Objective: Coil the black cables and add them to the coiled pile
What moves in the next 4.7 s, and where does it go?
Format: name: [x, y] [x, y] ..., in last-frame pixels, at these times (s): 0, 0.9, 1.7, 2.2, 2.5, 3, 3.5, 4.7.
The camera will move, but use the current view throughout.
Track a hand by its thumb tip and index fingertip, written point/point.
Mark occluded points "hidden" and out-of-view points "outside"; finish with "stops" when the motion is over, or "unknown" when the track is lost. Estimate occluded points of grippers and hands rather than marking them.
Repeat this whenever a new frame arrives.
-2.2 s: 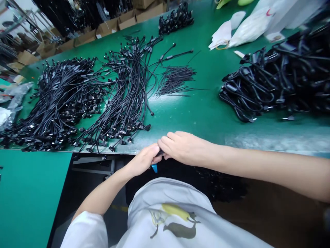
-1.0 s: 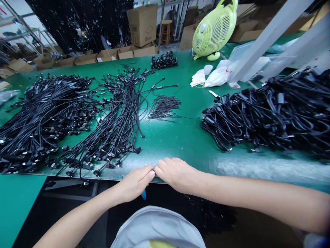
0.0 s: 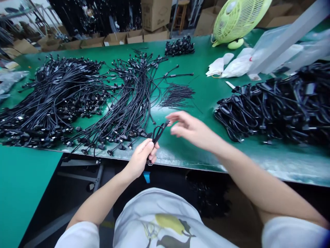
black cable: [156, 140] [159, 153] [158, 165] [144, 144] [144, 141] [154, 147] [162, 151] [150, 144]
left hand: [156, 142]/[158, 148] [156, 154]/[161, 159] [159, 162]/[160, 169] [146, 139]/[148, 142] [146, 142]/[149, 140] [161, 154]/[160, 157] [162, 163]/[164, 164] [150, 129]/[153, 137]
right hand: [170, 127]/[168, 119] [168, 138]/[161, 128] [171, 149]/[164, 150] [150, 157]/[144, 152] [150, 155]/[146, 150] [154, 140]/[155, 127] [174, 131]/[166, 135] [151, 154]/[148, 149]

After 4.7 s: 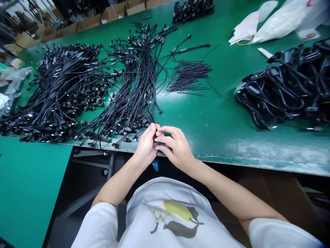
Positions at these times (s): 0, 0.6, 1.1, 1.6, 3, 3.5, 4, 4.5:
black cable: [155, 136] [168, 157] [172, 152] [158, 133] [153, 160] [151, 141] [168, 143] [157, 143]
left hand: [155, 119]/[158, 128] [168, 157]/[166, 164] [173, 153]/[169, 162] [161, 135]/[162, 139] [162, 156]/[159, 159] [148, 139]/[157, 132] [146, 140]/[166, 148] [161, 150]/[160, 134]
right hand: [156, 147]/[153, 141] [168, 159]/[175, 155] [173, 156]/[181, 153] [218, 90]/[220, 90] [161, 161]/[163, 157] [154, 143]/[158, 146] [164, 146]/[162, 150] [161, 144]/[165, 151]

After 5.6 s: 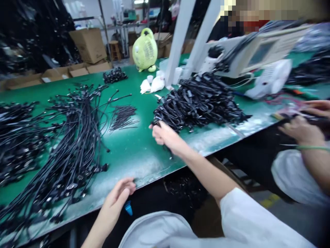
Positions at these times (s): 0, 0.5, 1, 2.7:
left hand: [130, 185]/[133, 178] [94, 185]/[101, 179] [7, 188]/[21, 187] outside

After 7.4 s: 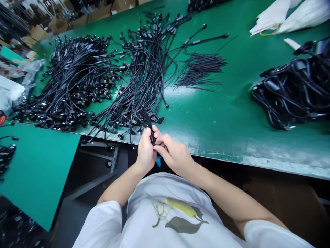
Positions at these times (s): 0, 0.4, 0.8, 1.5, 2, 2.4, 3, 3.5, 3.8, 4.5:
black cable: [151, 132] [153, 134] [151, 133] [161, 132] [176, 146] [179, 150] [178, 139] [185, 137] [176, 143] [173, 129]
left hand: [149, 127]/[156, 131] [150, 127]/[157, 130] [149, 127]/[157, 129] [164, 139]/[168, 139] [178, 148]/[180, 152] [179, 147]/[188, 160] [179, 138]/[181, 148] [177, 142]/[179, 152] [178, 144]/[174, 153] [169, 131]/[171, 140]
right hand: [155, 145]/[154, 144] [155, 146]/[158, 143] [154, 146]/[155, 139] [168, 137]/[170, 121] [173, 126]/[170, 130] [176, 132]/[170, 136] [174, 123]/[171, 133] [183, 135]/[185, 127] [183, 145]/[184, 146] [213, 86]/[215, 87]

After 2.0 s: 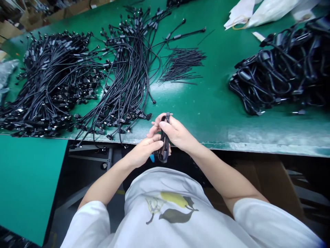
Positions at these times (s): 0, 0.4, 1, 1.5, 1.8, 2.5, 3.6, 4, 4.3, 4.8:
black cable: [164, 140] [166, 144] [165, 133] [172, 131] [165, 137] [160, 125] [164, 129] [170, 124] [169, 119] [162, 117]
left hand: [166, 142]/[169, 146] [166, 141]/[176, 152] [166, 133]/[168, 142] [165, 136]/[167, 145] [166, 138]/[163, 147] [157, 127]/[160, 135] [160, 136]/[164, 137] [173, 134]/[179, 126] [184, 117]/[193, 109] [151, 131]/[156, 140]
right hand: [158, 121]/[158, 125] [161, 127]/[157, 131] [160, 118]/[159, 128] [169, 129]/[171, 121] [171, 138]/[172, 139] [195, 80]/[197, 81] [157, 144]/[159, 141] [155, 140]/[159, 137] unknown

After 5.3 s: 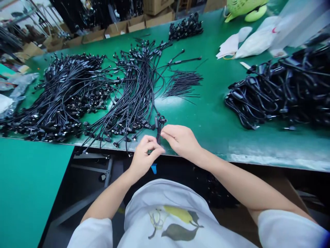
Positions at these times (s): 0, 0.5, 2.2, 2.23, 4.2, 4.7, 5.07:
black cable: [159, 130] [164, 141] hidden hidden hidden hidden hidden
black cable: hidden hidden hidden hidden [151, 75] [176, 78] [159, 79]
left hand: [161, 145]/[161, 149] [167, 144]/[170, 139] unknown
right hand: [161, 134]/[165, 142] [163, 143]/[172, 150] [200, 88]/[199, 85] [191, 91]/[191, 89] unknown

